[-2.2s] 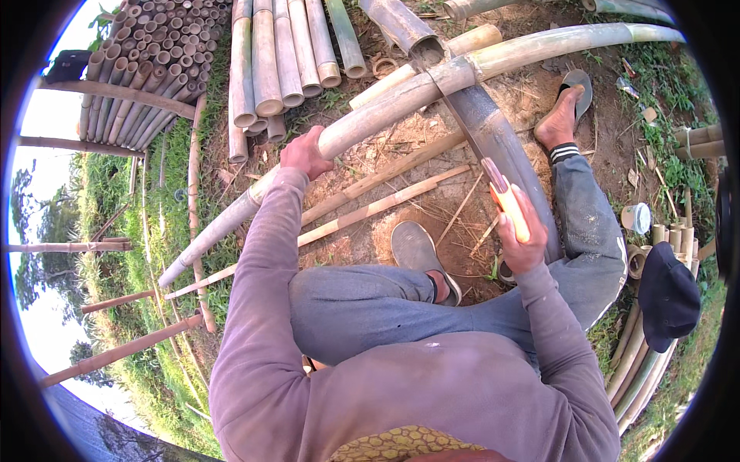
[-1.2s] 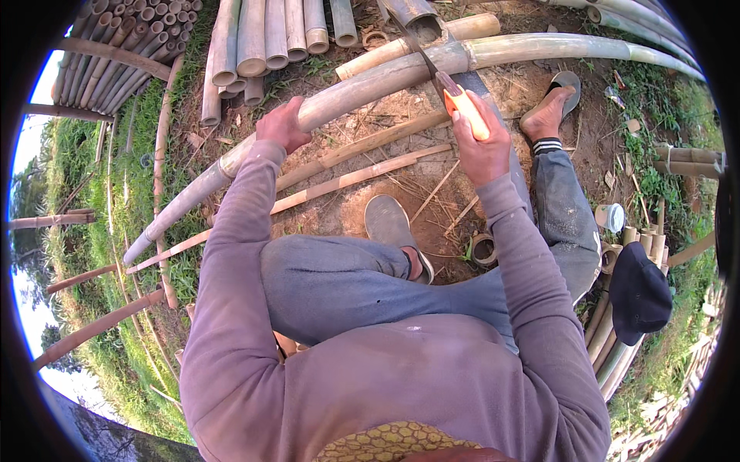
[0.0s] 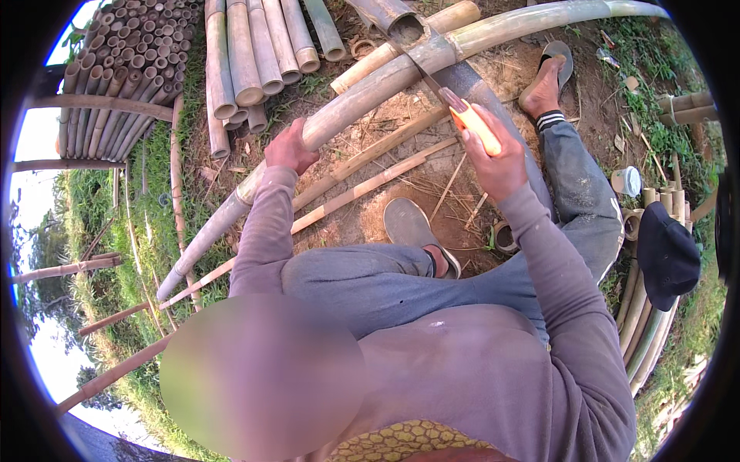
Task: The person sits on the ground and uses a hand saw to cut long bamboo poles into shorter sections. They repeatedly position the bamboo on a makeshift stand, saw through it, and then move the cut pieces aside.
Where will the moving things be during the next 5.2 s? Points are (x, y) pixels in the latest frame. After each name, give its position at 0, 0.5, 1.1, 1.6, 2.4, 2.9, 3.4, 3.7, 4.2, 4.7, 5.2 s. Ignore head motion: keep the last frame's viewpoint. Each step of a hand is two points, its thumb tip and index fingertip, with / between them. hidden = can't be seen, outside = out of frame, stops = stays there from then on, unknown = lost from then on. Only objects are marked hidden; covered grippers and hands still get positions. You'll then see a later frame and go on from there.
hand saw with orange handle: (442, 92) (448, 70) (466, 88) (434, 68) (368, 194) stops
pale bamboo pole section: (289, 150) (286, 148) (285, 153) (278, 152) (282, 235) (287, 171) (337, 40) (342, 55) (301, 49) (294, 49) (279, 16)
left hand: (315, 154)/(303, 121) (316, 154)/(304, 122) (312, 156)/(299, 123) (298, 154)/(282, 124) (252, 210)/(222, 234) (263, 163)/(260, 159) (319, 8)/(296, 23) (335, 40)/(307, 50) (385, 197)/(385, 191) (369, 189)/(360, 191) (312, 74)/(289, 87)
right hand: (466, 133)/(475, 107) (447, 104)/(456, 81) (463, 137)/(471, 110) (443, 117)/(452, 93) (516, 200)/(506, 159) (547, 210)/(549, 170) (491, 229)/(502, 189) (462, 234)/(471, 203) (360, 157)/(368, 150) (427, 234)/(425, 210) (438, 219)/(437, 198)

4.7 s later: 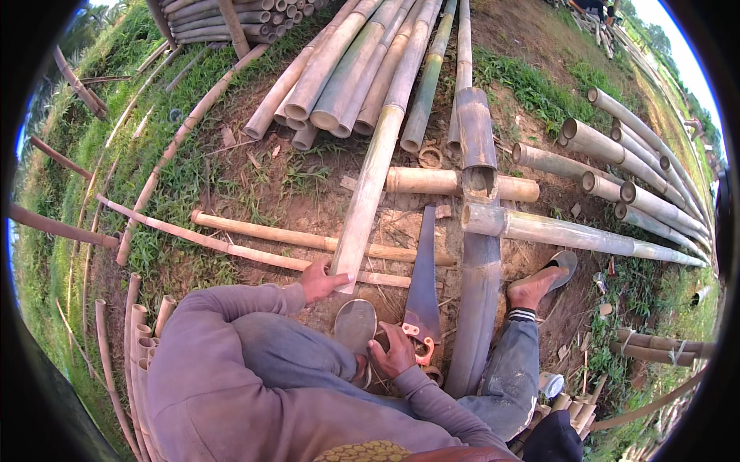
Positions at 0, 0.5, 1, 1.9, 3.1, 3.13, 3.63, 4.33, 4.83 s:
pale bamboo pole section: (391, 115) (388, 100) stops
long greenish bamboo pole: (590, 238) (590, 238) (595, 239) (416, 215) (434, 238) (443, 239) (400, 232) (430, 235) (430, 235)
left hand: (351, 276)/(339, 268) (380, 141)/(352, 133) (465, 232)/(473, 203) (272, 257)/(272, 234) (199, 211)/(212, 212) (202, 208)/(215, 209) (231, 218)/(239, 220) (244, 258)/(237, 226) outside
right hand: (371, 342)/(381, 322) (386, 336)/(397, 319) (390, 335)/(397, 320) (405, 211)/(394, 209) (382, 321)/(390, 303) (383, 323)/(391, 305) (399, 333)/(407, 316) (430, 339)/(441, 323) (436, 350)/(448, 336)

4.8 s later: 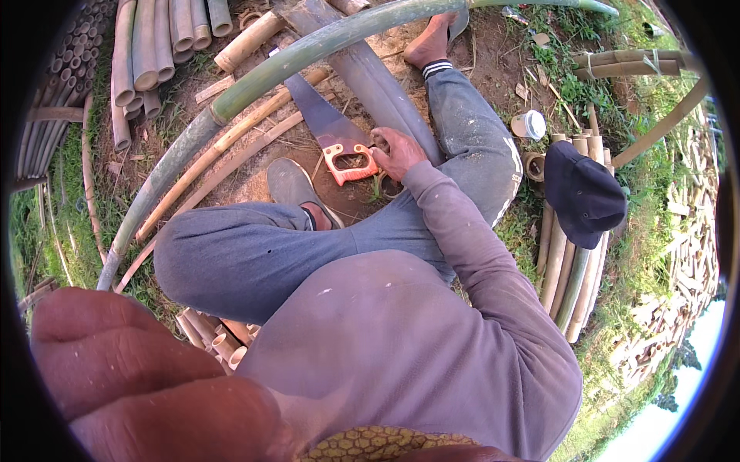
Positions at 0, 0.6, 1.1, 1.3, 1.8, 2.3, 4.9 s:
long greenish bamboo pole: (283, 64) (283, 64) (283, 64) (283, 64) (283, 64) (345, 35) (450, 77)
left hand: (318, 428)/(272, 415) (305, 398)/(298, 440) (341, 439)/(455, 442) (338, 442)/(430, 457) (188, 258)/(166, 219) (178, 181)/(157, 141) unknown
right hand: (372, 153)/(376, 133) (368, 144)/(373, 126) (365, 145)/(369, 128) (366, 147)/(371, 129) (364, 148)/(367, 131) (360, 151)/(364, 136) (546, 12)/(503, 0)

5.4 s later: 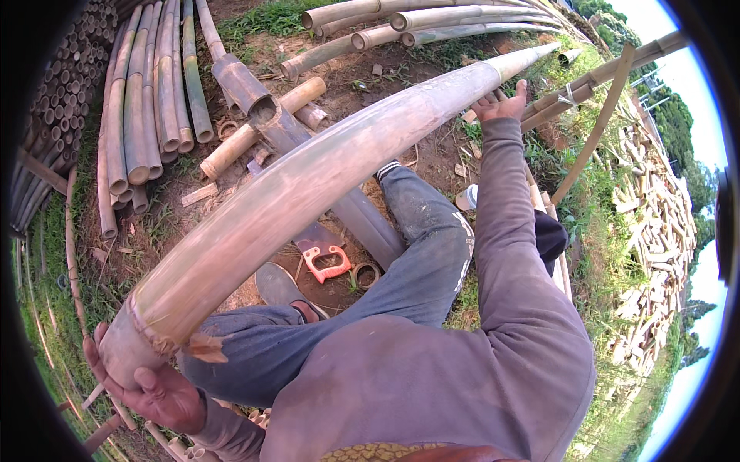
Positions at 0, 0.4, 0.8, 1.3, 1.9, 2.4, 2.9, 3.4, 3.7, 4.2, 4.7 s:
long greenish bamboo pole: (387, 127) (490, 170) (504, 165) (484, 174) (326, 140) (304, 161) (217, 180) (185, 247) (205, 255) (241, 226) (212, 160)
left hand: (135, 379)/(91, 338) (391, 360)/(337, 332) (400, 366)/(329, 340) (375, 363)/(296, 331) (82, 389)/(85, 373) (99, 329)/(101, 305) (120, 298)/(132, 280) (130, 282)/(137, 278) (137, 298)/(148, 290) (140, 273)/(150, 268) (159, 255)/(152, 256)
right hand: (529, 86)/(495, 85) (535, 118)/(504, 107) (549, 107)/(513, 93) (539, 114)/(507, 94) (370, 102)/(348, 107) (284, 180)/(276, 195) (282, 123)/(276, 128) (255, 218)/(248, 195) (315, 194)/(303, 158) (331, 186)/(312, 156) (262, 135)/(251, 109)

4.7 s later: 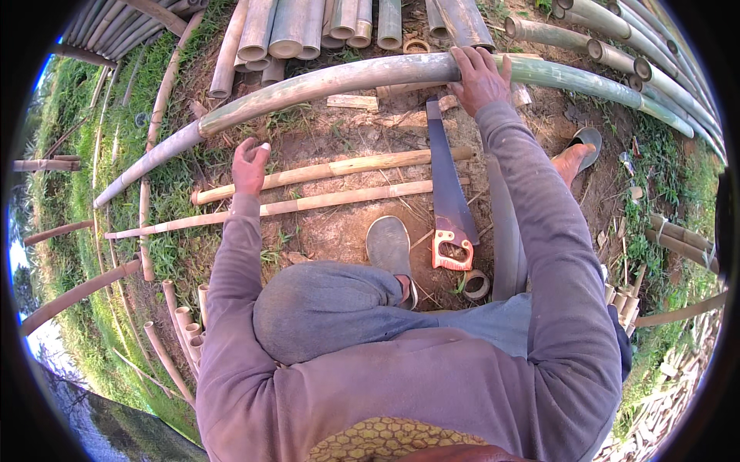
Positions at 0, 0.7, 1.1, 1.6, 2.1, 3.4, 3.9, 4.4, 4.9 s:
long greenish bamboo pole: (376, 72) (291, 86) stops
thin split bamboo strip: (275, 208) (230, 227) (216, 219) (198, 225) (181, 208) (161, 178) (162, 169) (187, 145) (287, 92)
left hand: (266, 146)/(256, 141) (257, 222)/(259, 213) (236, 220)/(243, 209) (203, 224)/(207, 219) (211, 194)/(218, 180) (172, 168)/(175, 155) (167, 164)/(171, 150) (191, 149)/(189, 133) (248, 130)/(242, 94)
right hand: (455, 82)/(458, 47) (416, 220)/(410, 185) (435, 206)/(440, 171) (417, 201)/(419, 161) (418, 178)/(407, 157) (317, 136)/(316, 122) (307, 123)/(308, 109) (330, 94)/(328, 80) (417, 75)/(415, 64)

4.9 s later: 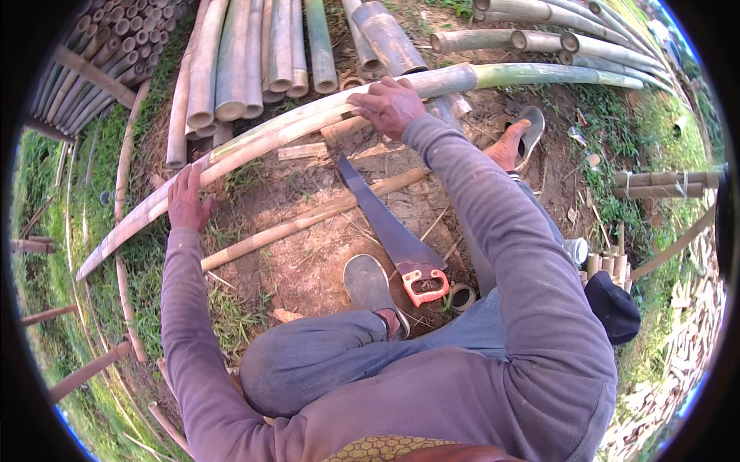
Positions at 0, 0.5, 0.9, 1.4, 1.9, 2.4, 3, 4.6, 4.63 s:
hand saw with orange handle: (395, 237) (395, 237) (393, 237) (383, 234) (495, 282) (516, 238) (498, 228) (542, 198) (542, 199)
long greenish bamboo pole: (341, 104) (341, 104) (369, 119) (428, 106) (427, 100) (405, 111) (399, 113) (400, 129) (400, 129)
thin split bamboo strip: (237, 156) (225, 156) (266, 160) (303, 143) (301, 141) (287, 149) (288, 149) (314, 265) (315, 273)
left hand: (209, 198)/(196, 163) (214, 183)/(206, 150) (261, 187)/(256, 153) (294, 178)/(287, 143) (292, 176)/(283, 143) (291, 178)/(285, 144) (293, 177)/(287, 142) (309, 249)/(314, 226) (316, 264)/(320, 242)
right hand: (355, 113)/(351, 103) (351, 102)/(347, 89) (429, 275)/(427, 263) (410, 288)/(410, 281) (505, 339)/(513, 321) (525, 300)/(527, 288) (510, 287)/(512, 280) (539, 246)/(539, 243) (539, 249)/(539, 246)

